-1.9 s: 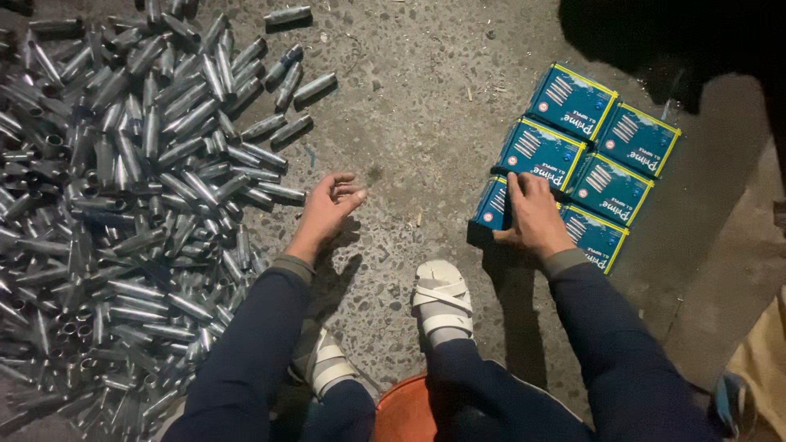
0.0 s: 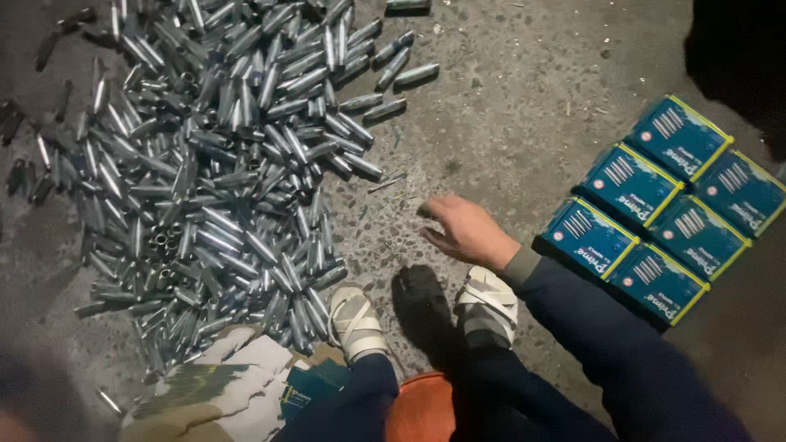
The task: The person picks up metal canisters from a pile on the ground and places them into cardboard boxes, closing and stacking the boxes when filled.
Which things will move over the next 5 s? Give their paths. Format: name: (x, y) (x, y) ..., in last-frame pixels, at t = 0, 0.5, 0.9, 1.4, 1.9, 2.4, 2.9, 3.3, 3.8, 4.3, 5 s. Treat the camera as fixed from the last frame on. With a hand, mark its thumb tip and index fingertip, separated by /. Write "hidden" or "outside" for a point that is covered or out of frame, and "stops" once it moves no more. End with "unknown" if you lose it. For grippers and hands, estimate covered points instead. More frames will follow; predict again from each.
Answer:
folding blue cardboard box with brown interior: hidden (364, 100) (410, 96) (399, 131) (399, 139) (400, 142) (392, 140) (447, 166) (441, 168) (439, 167) (446, 162)
right hand: (419, 234)/(417, 216) (442, 152)/(450, 142) (433, 183)/(425, 150) (460, 155)/(480, 159) (441, 171)/(421, 175) (424, 178)/(434, 192) (487, 166)/(471, 177) (439, 209)/(443, 220) (412, 207)/(424, 212) (414, 211)/(423, 216) (445, 197)/(459, 203)

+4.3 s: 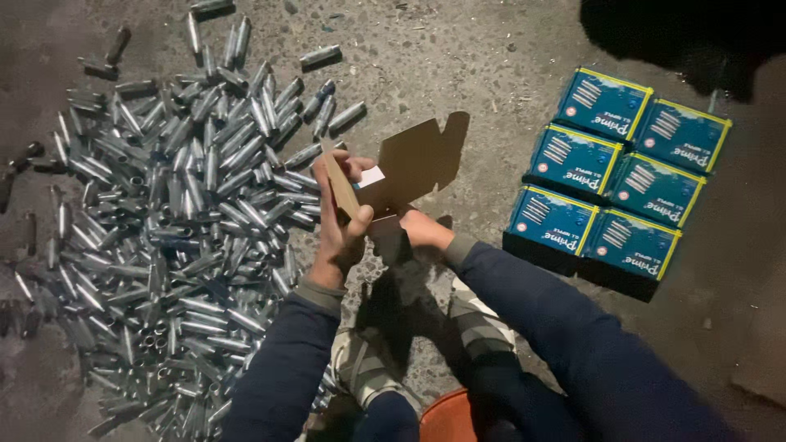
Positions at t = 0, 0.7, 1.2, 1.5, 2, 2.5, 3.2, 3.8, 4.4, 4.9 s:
folding blue cardboard box with brown interior: (383, 190) (388, 184) (384, 183) (373, 199) (373, 209) (368, 212) (370, 205) (383, 202) (389, 191) (404, 193)
left hand: (374, 213)/(343, 155) (371, 224)/(336, 164) (378, 208)/(359, 187) (354, 229)/(354, 232) (354, 217)/(346, 218) (348, 233)/(347, 238) (347, 206)/(343, 211) (371, 250)/(342, 181) (378, 246)/(337, 190) (394, 243)/(375, 205)
right hand: (382, 235)/(393, 236) (403, 214)/(418, 216) (413, 200)/(423, 201) (411, 198)/(422, 198) (401, 193)/(416, 205) (397, 216)/(392, 181) (385, 219)/(388, 170) (416, 236)/(412, 145) (420, 224)/(408, 161) (436, 237)/(419, 175)

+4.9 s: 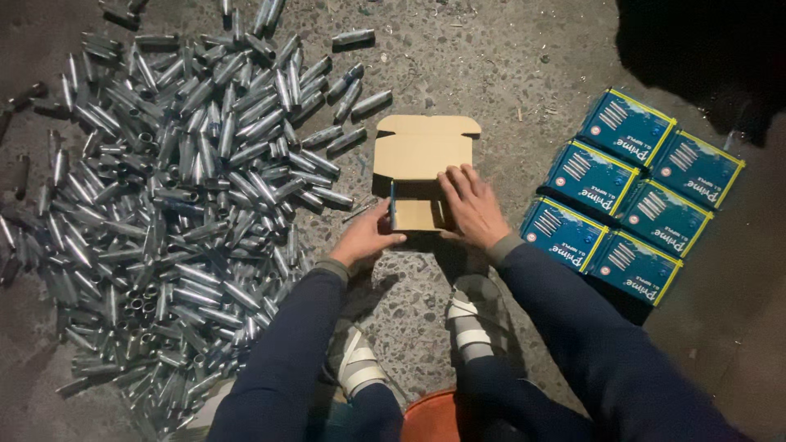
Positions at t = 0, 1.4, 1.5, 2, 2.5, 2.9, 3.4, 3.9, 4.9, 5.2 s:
handful of metal tubes: hidden hidden hidden (355, 93) (346, 96) (342, 100) (358, 98) (392, 186) (391, 198) (392, 199)
handful of metal tubes: hidden hidden (360, 104) (372, 103) (355, 43) (349, 55) (386, 61) (434, 183) (421, 198) (421, 200)
left hand: (405, 239)/(389, 198) (327, 126)/(320, 112) (330, 109)/(325, 98) (353, 112)/(342, 78) (360, 108)/(346, 82) (358, 113)/(349, 92) (369, 112)/(350, 106) (397, 204)/(389, 202) (402, 214)/(387, 210) (404, 215)/(386, 211)
right hand: (446, 238)/(440, 174) (355, 126)/(355, 124) (362, 105)/(362, 101) (374, 105)/(375, 105) (371, 41)/(363, 34) (360, 50)/(361, 49) (388, 85)/(398, 83) (422, 199)/(430, 195) stops

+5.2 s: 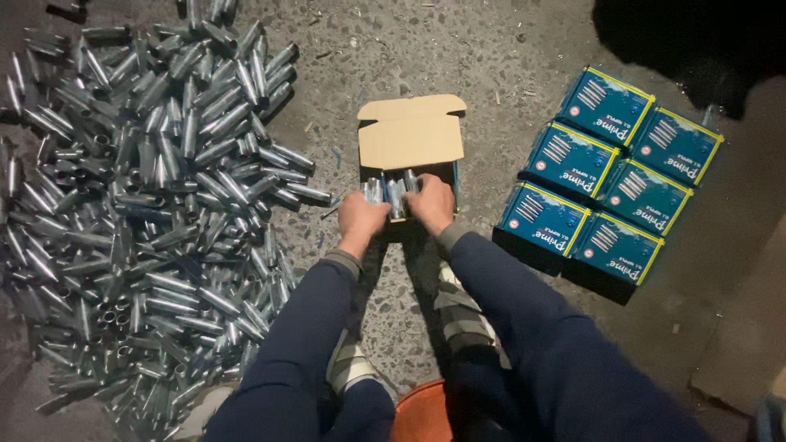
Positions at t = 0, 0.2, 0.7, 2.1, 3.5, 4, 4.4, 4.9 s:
handful of metal tubes: (373, 192) (372, 191) (392, 180) (399, 194) hidden (400, 188) stops
handful of metal tubes: (403, 192) (404, 194) (416, 188) (421, 195) (437, 187) stops
handful of metal tubes: hidden hidden hidden hidden hidden (249, 178) (221, 156) (208, 144)
left hand: (386, 208)/(367, 205) (386, 208)/(369, 206) (397, 186)/(393, 184) (411, 192)/(401, 185) (287, 171)/(280, 151) (269, 191)/(264, 185) (238, 155)/(227, 142) (218, 137)/(213, 138)
right hand: (408, 194)/(416, 188) (416, 192)/(426, 189) (413, 189)/(414, 176) (433, 188)/(440, 187) (343, 165)/(348, 152) (287, 151)/(291, 146) (288, 174)/(291, 169) (291, 195)/(302, 176)

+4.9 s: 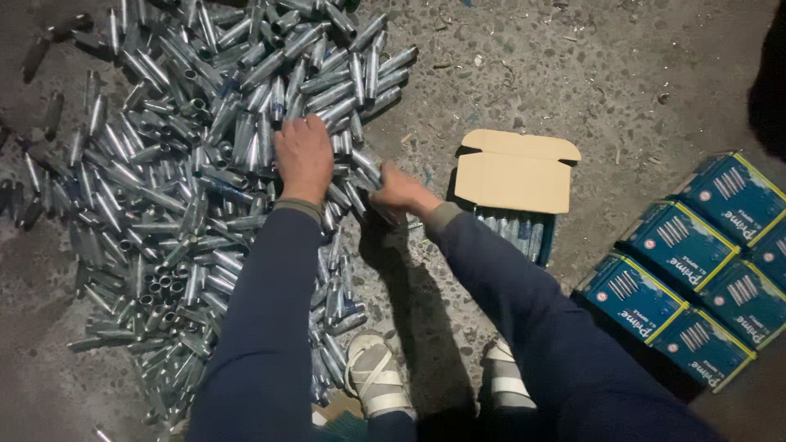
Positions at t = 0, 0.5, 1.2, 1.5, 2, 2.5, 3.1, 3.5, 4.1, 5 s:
handful of metal tubes: (307, 133) (314, 108) (318, 117) (347, 135) (448, 203) (450, 210) (448, 210) (447, 209) (448, 203) (490, 215)
handful of metal tubes: (367, 171) (374, 157) (387, 167) (412, 167) (507, 204) (485, 214) (487, 223) (486, 227) (487, 228) (517, 227)
left hand: (319, 128)/(313, 128) (333, 126)/(325, 111) (336, 125)/(321, 116) (362, 145)/(354, 140) (472, 214)/(446, 197) (465, 224)/(442, 211) (469, 225)/(450, 213) (468, 224)/(449, 214) (467, 213)/(454, 209) (499, 226)/(499, 215)
right hand: (369, 200)/(382, 181) (379, 171)/(380, 158) (379, 181)/(380, 168) (393, 169)/(402, 168) (494, 208)/(501, 202) (475, 223)/(485, 217) (493, 227)/(502, 220) (498, 234)/(508, 225) (495, 232)/(511, 225) (507, 234)/(522, 218)

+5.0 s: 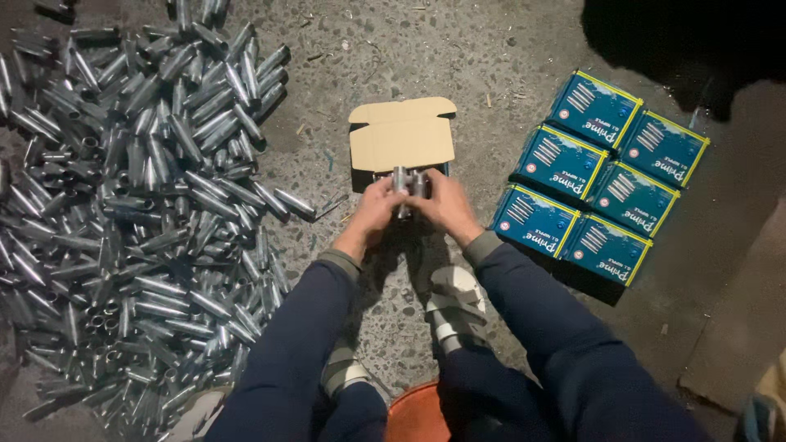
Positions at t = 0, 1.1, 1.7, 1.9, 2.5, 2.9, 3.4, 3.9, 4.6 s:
folding blue cardboard box with brown interior: (402, 165) (402, 165) (402, 165) (402, 165) (402, 165) (402, 165) (402, 165) (414, 173) (410, 191)
left hand: (409, 192)/(409, 183) (404, 195)/(404, 181) (390, 193)/(380, 181) (400, 198)/(373, 180) (393, 207)/(374, 186) (391, 209)/(374, 185) (391, 208)/(373, 185) (374, 173)/(369, 169) (353, 189)/(343, 186)
right hand: (411, 195)/(423, 178) (430, 185)/(432, 179) (439, 185)/(452, 166) (440, 191)/(457, 174) (433, 194)/(461, 187) (433, 194)/(450, 177) (429, 192)/(449, 175) (484, 129)/(460, 137) (383, 196)/(375, 159)

